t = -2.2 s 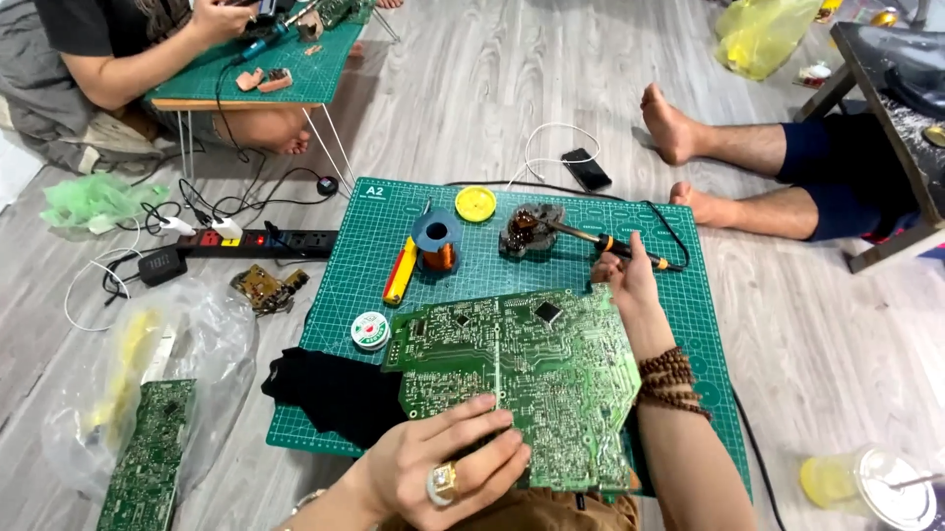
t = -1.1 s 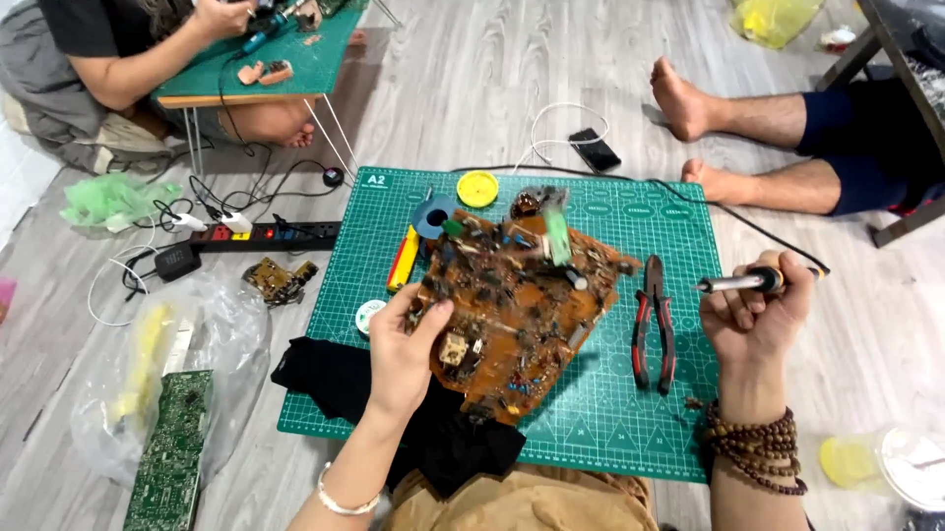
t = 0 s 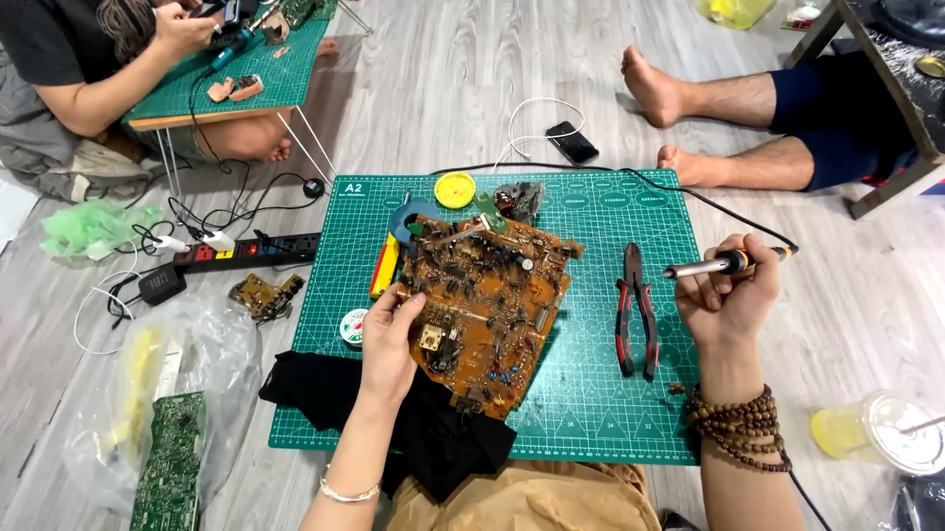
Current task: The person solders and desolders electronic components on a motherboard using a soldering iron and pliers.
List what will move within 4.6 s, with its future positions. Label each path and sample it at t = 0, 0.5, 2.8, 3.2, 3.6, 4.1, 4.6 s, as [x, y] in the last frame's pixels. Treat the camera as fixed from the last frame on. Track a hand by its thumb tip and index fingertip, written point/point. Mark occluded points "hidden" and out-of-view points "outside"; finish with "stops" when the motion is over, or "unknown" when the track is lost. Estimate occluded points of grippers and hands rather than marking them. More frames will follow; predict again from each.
large green and brown circuit board: [484, 313] [474, 299] [520, 378] [518, 372] [512, 369] [518, 338] [521, 299]
black and orange soldering iron: [727, 263] [728, 262] [720, 263] [724, 266] [713, 282] [722, 275] [714, 271]
right hand: [748, 235]/[740, 254] [750, 236]/[743, 255] [740, 240]/[735, 269] [744, 238]/[728, 259] [726, 247]/[715, 264] [737, 241]/[721, 264] [733, 237]/[707, 259]

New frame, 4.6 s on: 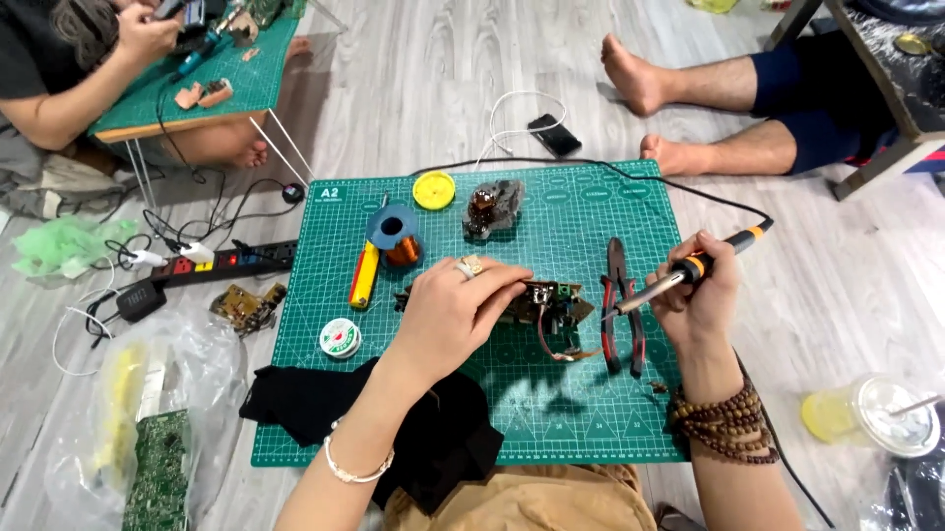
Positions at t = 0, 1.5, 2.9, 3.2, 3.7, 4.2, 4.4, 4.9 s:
large green and brown circuit board: [502, 302] [498, 302] [505, 312] [508, 312] [505, 328] [512, 363] stops
black and orange soldering iron: [691, 268] [693, 270] [694, 272] [694, 272] [692, 274] [636, 316] [616, 321] [605, 324]
left hand: [519, 281]/[529, 276] [503, 297]/[514, 273] [501, 309]/[515, 285] [504, 309]/[514, 284] [507, 337]/[509, 312] [503, 409]/[506, 402] [497, 421]/[498, 411] [497, 428]/[496, 413]
right hand: [709, 234]/[684, 256] [704, 238]/[690, 258] [709, 238]/[690, 250] [709, 237]/[690, 249] [707, 239]/[689, 254] [640, 279]/[631, 307] [620, 284]/[604, 314] [603, 285]/[591, 315]

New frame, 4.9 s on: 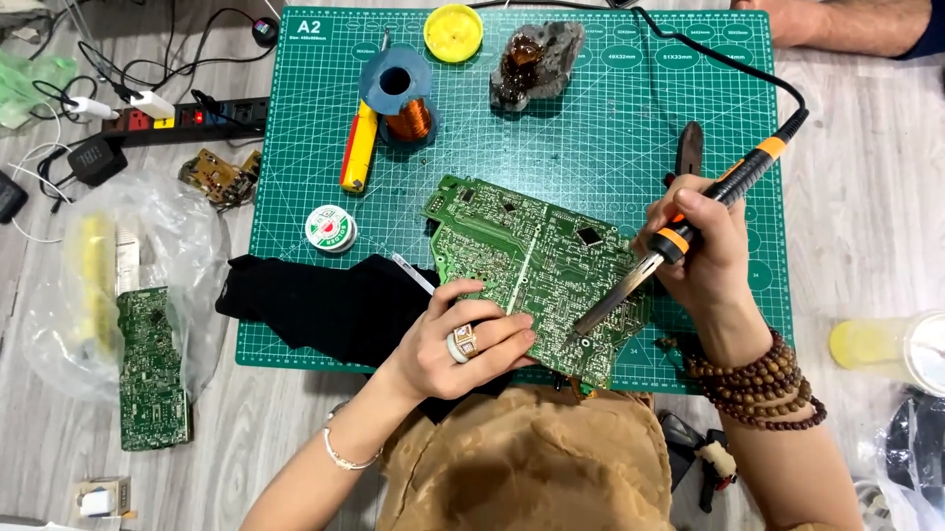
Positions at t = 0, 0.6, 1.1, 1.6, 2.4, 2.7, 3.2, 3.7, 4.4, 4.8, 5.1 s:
large green and brown circuit board: [537, 273] [547, 277] [567, 287] [574, 266] [578, 260] [570, 270] [573, 282] [569, 288] [540, 279] [535, 249] [535, 242]
black and orange soldering iron: [676, 240] [699, 228] [776, 177] [776, 179] [774, 183] [775, 177] [775, 180] [765, 183] [736, 209] [690, 224] [674, 229]
left hand: [534, 356]/[532, 338] [548, 353]/[547, 331] [592, 291]/[591, 254] [610, 272]/[592, 240] [633, 256]/[608, 211] [651, 260]/[630, 213] [670, 269]/[649, 229] [660, 278]/[645, 236] [557, 336]/[549, 319] [511, 324]/[515, 310] [500, 334]/[488, 335]
right hand: [687, 189]/[658, 227] [719, 178]/[683, 216] [826, 148]/[786, 168] [820, 148]/[778, 163] [817, 151]/[777, 169] [825, 148]/[778, 168] [823, 148]/[771, 167] [815, 148]/[767, 171] [758, 162]/[732, 205] [703, 181]/[684, 214] [687, 188]/[666, 214]

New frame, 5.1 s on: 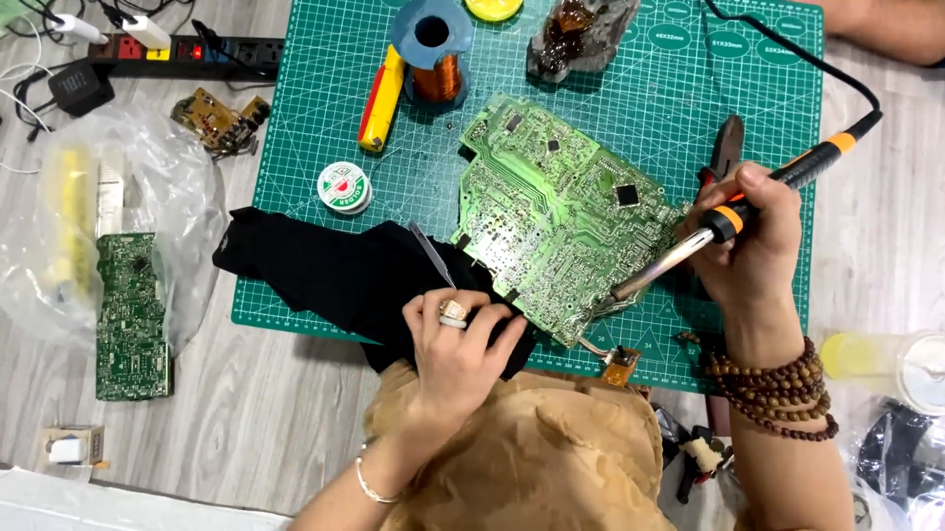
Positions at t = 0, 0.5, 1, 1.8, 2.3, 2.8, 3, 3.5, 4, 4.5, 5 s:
black and orange soldering iron: [727, 221] [693, 207] [695, 210] [690, 211] [687, 214] [667, 222] [667, 222] [663, 223] stops
left hand: [517, 313]/[507, 313] [528, 321]/[529, 317] [528, 314]/[541, 316] [525, 308]/[539, 308] [529, 306]/[537, 313] [518, 304]/[521, 302] [517, 302]/[519, 302] [519, 302]/[521, 306] [516, 304]/[518, 307] [516, 302]/[515, 298] [517, 301]/[517, 299]
right hand: [749, 178]/[721, 204] [719, 166]/[690, 190] [720, 167]/[678, 195] [711, 167]/[675, 199] [706, 168]/[671, 200] [680, 180]/[663, 198] [677, 181]/[662, 201] [673, 185]/[660, 205] stops

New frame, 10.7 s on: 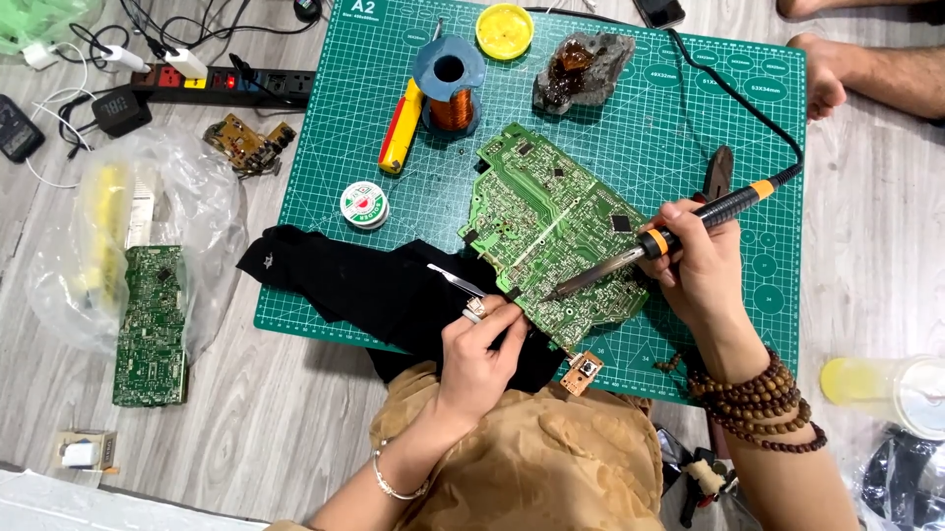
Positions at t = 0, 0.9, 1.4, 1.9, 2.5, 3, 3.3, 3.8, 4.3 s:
large green and brown circuit board: [558, 239] [557, 240] [557, 240] [556, 240] [558, 239] [556, 240] [555, 241] [570, 225] [574, 212]
black and orange soldering iron: [659, 243] [658, 244] [658, 243] [663, 238] [658, 242] [657, 242] [664, 235] [685, 256] [702, 254]
left hand: [522, 314]/[533, 321] [524, 313]/[528, 319] [523, 317]/[526, 321] [526, 318]/[527, 321] [524, 314]/[524, 318] [524, 315]/[522, 319] [528, 317]/[525, 320] [565, 276]/[566, 276] [588, 262]/[583, 251]
right hand: [668, 202]/[649, 224] [669, 202]/[651, 224] [671, 201]/[651, 223] [673, 200]/[652, 219] [669, 202]/[649, 224] [669, 200]/[652, 222] [684, 196]/[653, 212] [649, 310]/[686, 245] [662, 288]/[709, 238]

